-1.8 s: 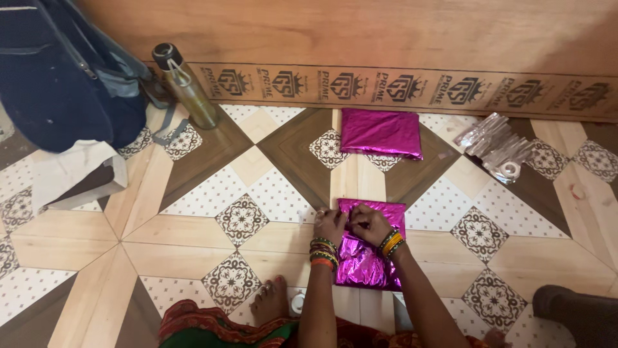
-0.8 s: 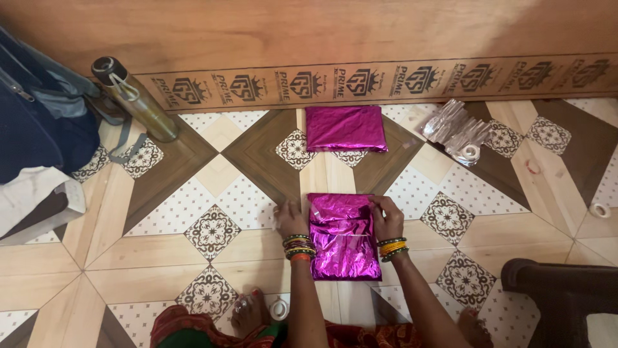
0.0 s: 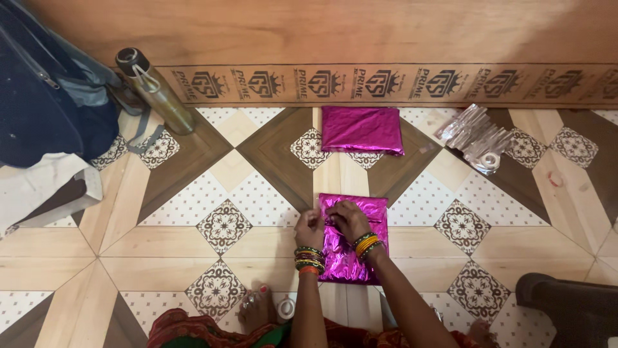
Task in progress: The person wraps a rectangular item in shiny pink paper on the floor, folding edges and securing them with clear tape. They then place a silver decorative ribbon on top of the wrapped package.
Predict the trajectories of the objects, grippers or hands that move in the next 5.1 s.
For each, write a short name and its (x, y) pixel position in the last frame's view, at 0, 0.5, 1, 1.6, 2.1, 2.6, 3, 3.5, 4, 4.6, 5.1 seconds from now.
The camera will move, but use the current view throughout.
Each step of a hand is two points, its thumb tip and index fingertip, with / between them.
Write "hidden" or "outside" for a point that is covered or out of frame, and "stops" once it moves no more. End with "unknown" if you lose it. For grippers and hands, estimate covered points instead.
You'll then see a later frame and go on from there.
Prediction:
left hand: (323, 216)/(318, 212) (325, 213)/(321, 217) (324, 211)/(320, 216) (330, 223)/(328, 217) (322, 212)/(322, 207) (326, 203)/(322, 203) (322, 207)/(321, 204) (325, 210)/(320, 207) (321, 209)/(320, 204) (330, 200)/(323, 200) (328, 198)/(323, 199)

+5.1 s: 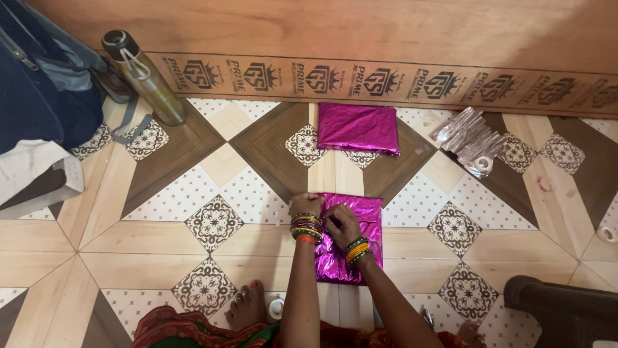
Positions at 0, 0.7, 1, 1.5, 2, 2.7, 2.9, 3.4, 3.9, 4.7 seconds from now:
piece of clear tape: hidden (316, 201) (316, 204) (318, 208) hidden hidden hidden (321, 215) stops
left hand: (323, 198)/(318, 198) (319, 200)/(317, 198) (319, 203)/(316, 200) (319, 214)/(317, 207) (317, 215)/(317, 210) (315, 214)/(313, 210) (316, 213)/(319, 211) (318, 217)/(315, 213) stops
right hand: (326, 219)/(327, 217) (324, 222)/(324, 220) (323, 224)/(323, 220) (328, 225)/(321, 222) (331, 219)/(323, 218) (306, 234)/(301, 225) (307, 229)/(303, 224) (331, 213)/(330, 210) (324, 228)/(324, 224) (325, 222)/(323, 218)

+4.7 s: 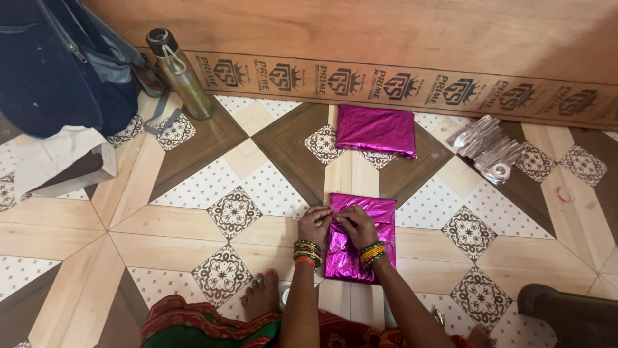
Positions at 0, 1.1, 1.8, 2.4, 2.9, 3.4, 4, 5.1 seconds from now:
right hand: (340, 220)/(338, 215) (341, 224)/(336, 219) (335, 224)/(336, 217) (337, 228)/(333, 221) (348, 213)/(343, 206) (335, 214)/(329, 205) (333, 212)/(325, 205) (346, 207)/(337, 198)

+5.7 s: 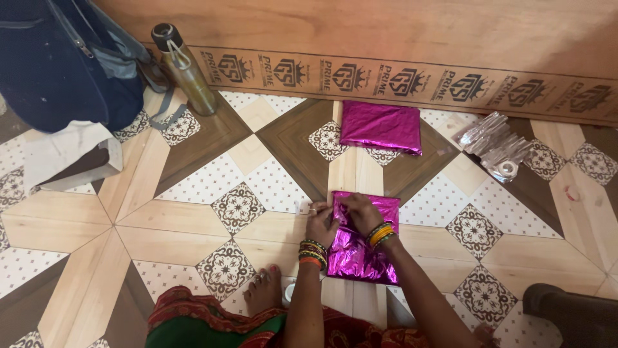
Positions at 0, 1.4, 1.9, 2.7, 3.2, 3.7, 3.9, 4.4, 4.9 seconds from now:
shiny pink wrapped package: (364, 238) (367, 212) stops
left hand: (337, 220)/(333, 207) (339, 201)/(341, 191) (351, 197)/(341, 193) (345, 208)/(353, 201) (344, 210)/(353, 204) (345, 211)/(354, 201) (345, 211)/(354, 203) (347, 210)/(352, 202) (351, 203)/(349, 201)
right hand: (348, 208)/(336, 198) (378, 202)/(370, 192) (347, 202)/(343, 195) (374, 189)/(374, 193) (363, 195)/(362, 195) (361, 196)/(363, 195) (360, 197)/(365, 192) (360, 197)/(360, 194) (328, 220)/(329, 214)

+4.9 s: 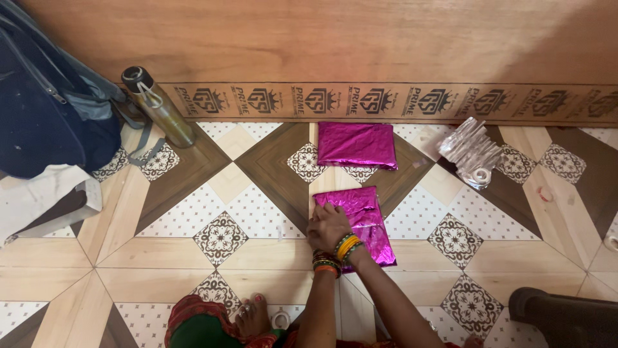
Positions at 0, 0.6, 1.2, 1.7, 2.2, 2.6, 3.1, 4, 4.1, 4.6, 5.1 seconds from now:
shiny pink wrapped package: (353, 229) (354, 230) (353, 228) (352, 228) (352, 228) (353, 227) (353, 227) (353, 230) (355, 227) (368, 197) (355, 206)
left hand: (334, 219)/(332, 217) (332, 221)/(332, 220) (332, 220)/(337, 220) (331, 222)/(337, 220) (330, 223)/(336, 219) (330, 221)/(336, 219) (329, 224)/(335, 218) (304, 206)/(314, 221) (300, 204)/(314, 215) (292, 200)/(306, 198) (299, 198)/(300, 202)
right hand: (311, 239)/(312, 233) (311, 238)/(302, 217) (356, 207)/(356, 206) (348, 210)/(349, 208) (345, 212)/(346, 209) (346, 212)/(348, 209) (347, 216)/(343, 213) (378, 216)/(382, 217) (376, 217)/(380, 218) (358, 201)/(358, 198) (362, 224)/(373, 212)

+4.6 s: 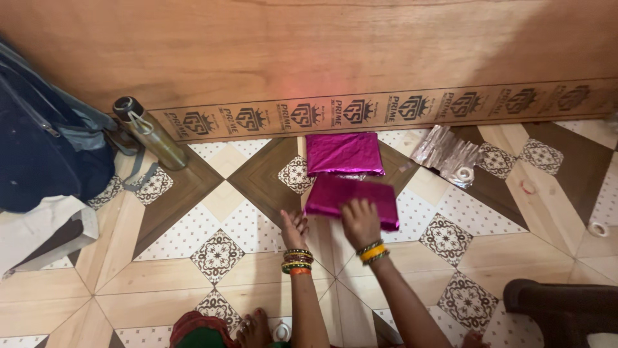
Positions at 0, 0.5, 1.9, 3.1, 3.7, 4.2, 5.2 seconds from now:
shiny pink wrapped package: (351, 203) (341, 213) (345, 197) (350, 204) (347, 203) (349, 202) (321, 182)
left hand: (281, 212)/(295, 209) (287, 209)/(289, 214) (304, 202)/(300, 196) (296, 198)/(301, 210) (298, 205)/(302, 209) (306, 216)/(302, 206) (279, 200)/(281, 197)
right hand: (342, 208)/(342, 205) (349, 230)/(359, 218) (384, 210)/(396, 194) (407, 191)/(387, 197) (391, 201)/(385, 193) (379, 215)/(383, 201) (361, 196)/(374, 172)

